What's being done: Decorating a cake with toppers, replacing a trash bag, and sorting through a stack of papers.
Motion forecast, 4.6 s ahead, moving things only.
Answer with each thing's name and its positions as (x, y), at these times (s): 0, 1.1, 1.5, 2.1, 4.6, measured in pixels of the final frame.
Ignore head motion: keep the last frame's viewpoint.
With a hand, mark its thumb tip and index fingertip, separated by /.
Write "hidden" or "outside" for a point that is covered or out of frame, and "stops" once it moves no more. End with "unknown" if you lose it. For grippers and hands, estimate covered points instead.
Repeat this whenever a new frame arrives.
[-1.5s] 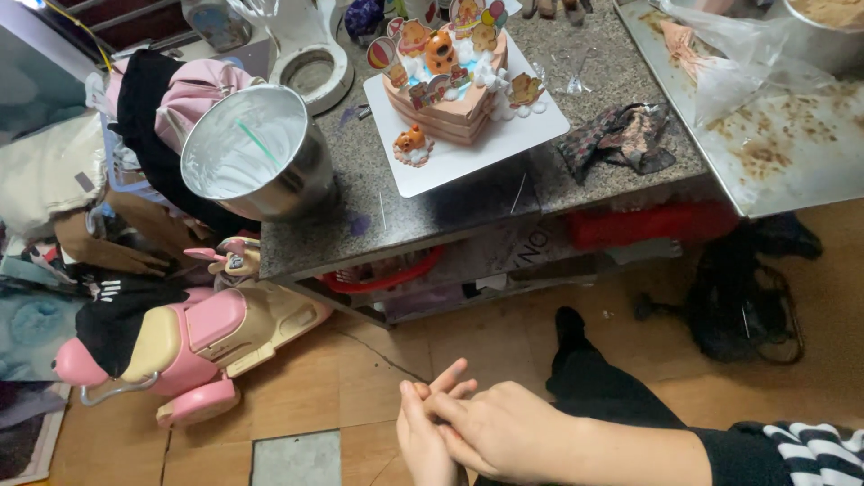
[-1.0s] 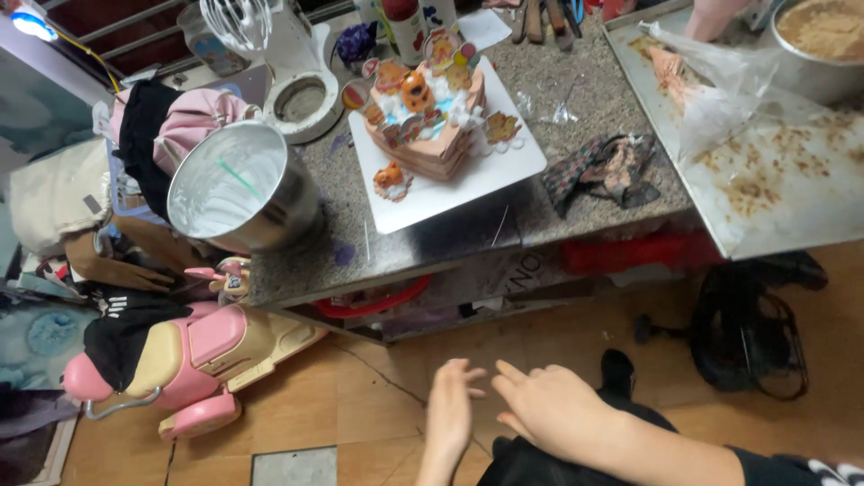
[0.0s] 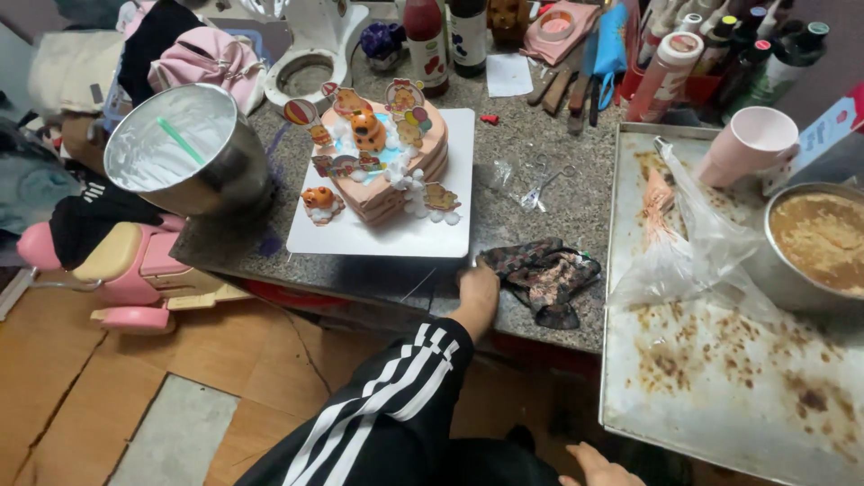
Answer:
left hand: (487, 273)/(476, 260) (521, 307)/(513, 340) (441, 343)/(480, 375) (334, 312)/(384, 323) outside
right hand: (564, 483)/(571, 445) (512, 397)/(508, 384) (447, 383)/(440, 380) (401, 387)/(401, 372) unknown

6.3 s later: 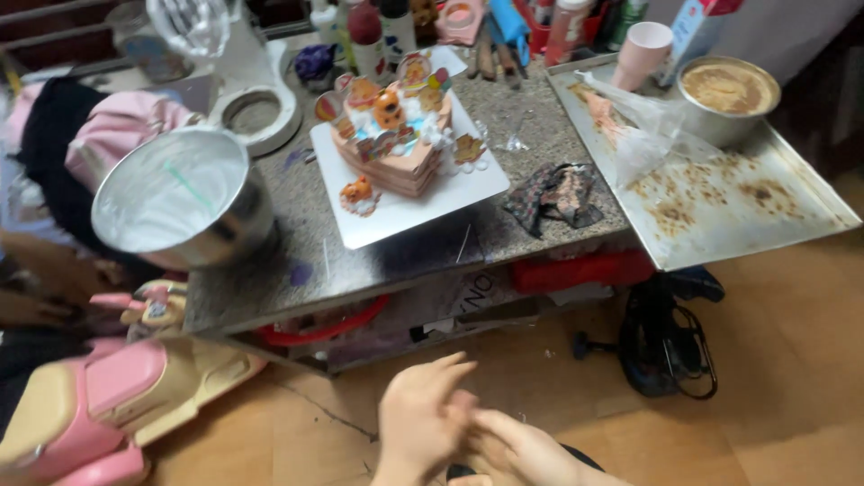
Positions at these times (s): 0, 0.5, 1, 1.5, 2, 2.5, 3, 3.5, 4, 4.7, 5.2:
heart-shaped decorated cake on white board: (400, 146) (400, 146) (400, 146) (447, 139) (440, 139) (434, 114) (433, 113) (445, 99) stops
clear plastic wrappers: (510, 135) (510, 135) (510, 135) (510, 135) (510, 135) (510, 135) (510, 135) (510, 135) (510, 135) (557, 117) (562, 122)
left hand: (468, 402)/(471, 366) (373, 301)/(426, 274) (436, 296)/(447, 276) (459, 232)/(464, 233) (460, 235)/(469, 241) (459, 195)/(461, 199) (465, 189)/(470, 194) (474, 202)/(480, 203) (467, 273)/(460, 265) (501, 256)/(491, 256) (508, 258)/(502, 257)
right hand: (479, 419)/(436, 418) (474, 316)/(460, 329) (553, 210)/(540, 217) (567, 203)/(554, 212) (560, 206)/(547, 215) (552, 222)/(540, 232) (559, 238)/(547, 246) (538, 210)/(528, 216) (614, 134)/(606, 134) (550, 159)/(555, 151) (572, 153)/(572, 153)

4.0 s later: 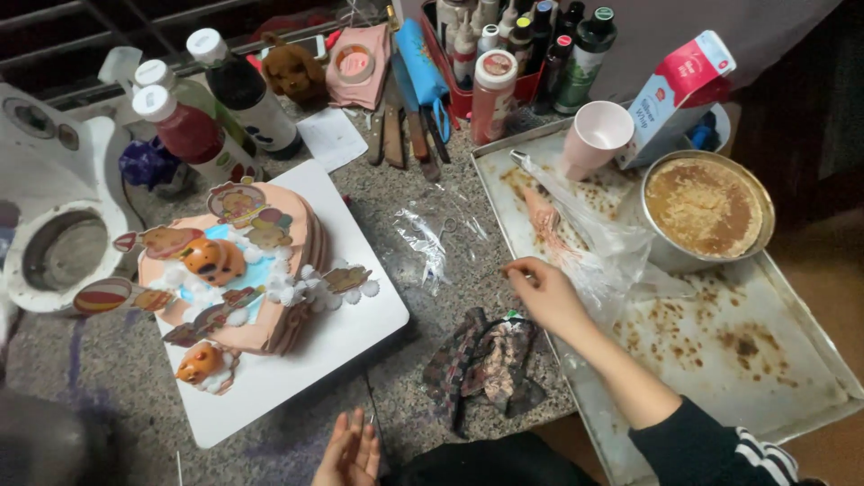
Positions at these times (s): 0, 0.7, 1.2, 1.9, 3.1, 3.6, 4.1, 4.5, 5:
clear plastic wrappers: (435, 240) (441, 236) (448, 244) (509, 301) outside outside outside outside outside
thin white stick: (351, 442) (351, 442) (351, 442) (373, 443) (287, 470) hidden hidden hidden hidden
thin white stick: (180, 467) (180, 467) (180, 467) (180, 467) (272, 482) hidden hidden hidden hidden
left hand: (349, 439)/(343, 418) (365, 481)/(359, 460) (373, 485)/(372, 465) (367, 457)/(357, 462) outside unknown
right hand: (512, 278)/(504, 269) (442, 279)/(449, 264) (471, 267)/(472, 265) (535, 295)/(542, 287) outside outside outside outside outside

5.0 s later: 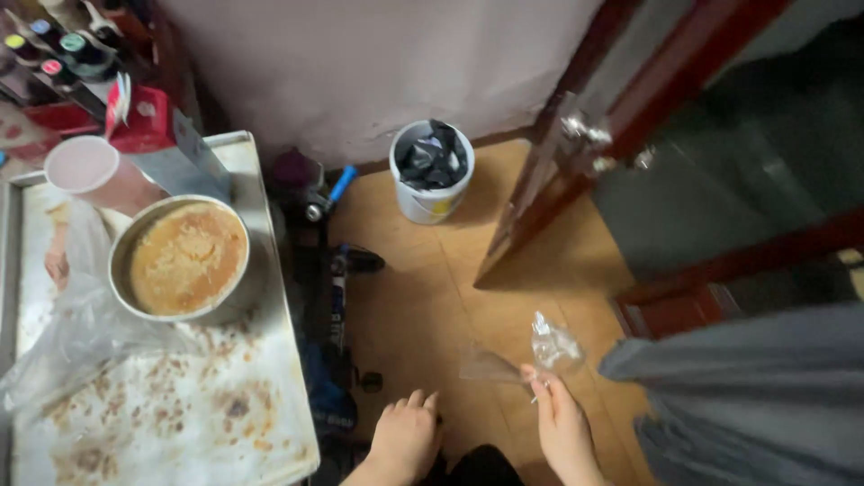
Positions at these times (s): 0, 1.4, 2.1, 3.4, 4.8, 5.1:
clear plastic wrappers: (533, 355) (484, 126) (421, 126) stops
black trash bag: (431, 157) (436, 168) (437, 180) (440, 164) (444, 182) (447, 183)
left hand: (439, 434)/(432, 400) (431, 192)/(429, 191) (425, 188)/(393, 173) (396, 179)/(374, 164) (383, 174)/(381, 188) (391, 185)/(389, 190)
right hand: (536, 392)/(527, 377) (496, 163)/(497, 160) (443, 157)/(446, 153) (502, 105)/(512, 95) (483, 152)/(471, 139) (487, 178)/(486, 166)

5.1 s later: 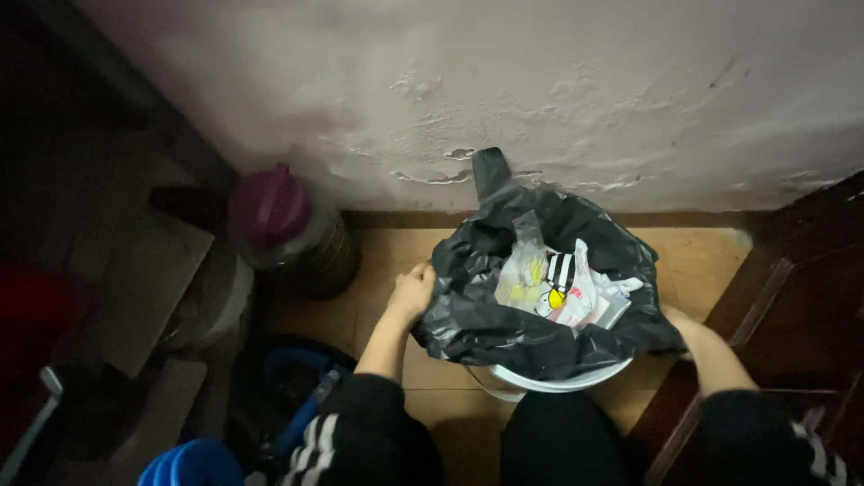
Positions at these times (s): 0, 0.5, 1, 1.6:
black trash bag: (543, 286) (517, 270) (513, 279) (506, 263)
left hand: (433, 268)/(429, 269) (444, 370)/(458, 338) (428, 386)/(431, 382) (426, 372)/(404, 330)
right hand: (624, 298)/(632, 273) (618, 325)/(636, 283) (630, 325)/(626, 314) (607, 309)/(604, 318)

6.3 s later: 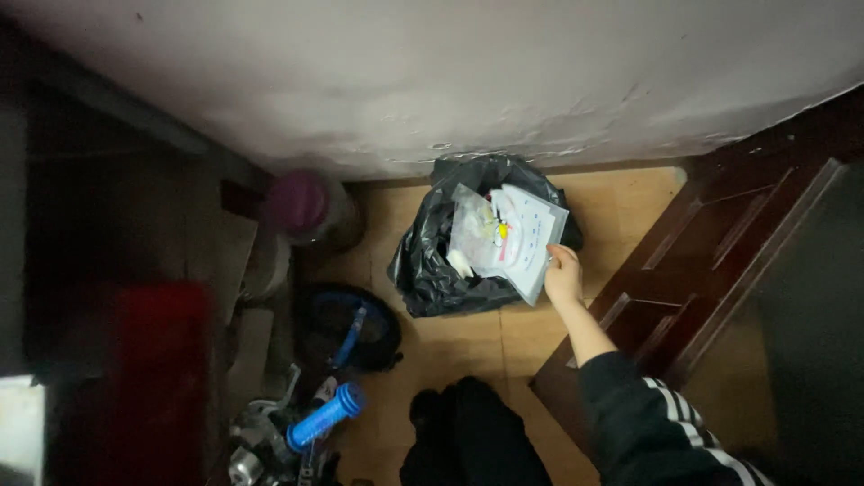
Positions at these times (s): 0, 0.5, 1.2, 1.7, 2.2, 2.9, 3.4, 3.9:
clear plastic folder of papers: (527, 240) (574, 244) (605, 227) outside outside outside outside outside
right hand: (553, 258)/(545, 247) (632, 256)/(633, 236) (808, 305)/outside unknown

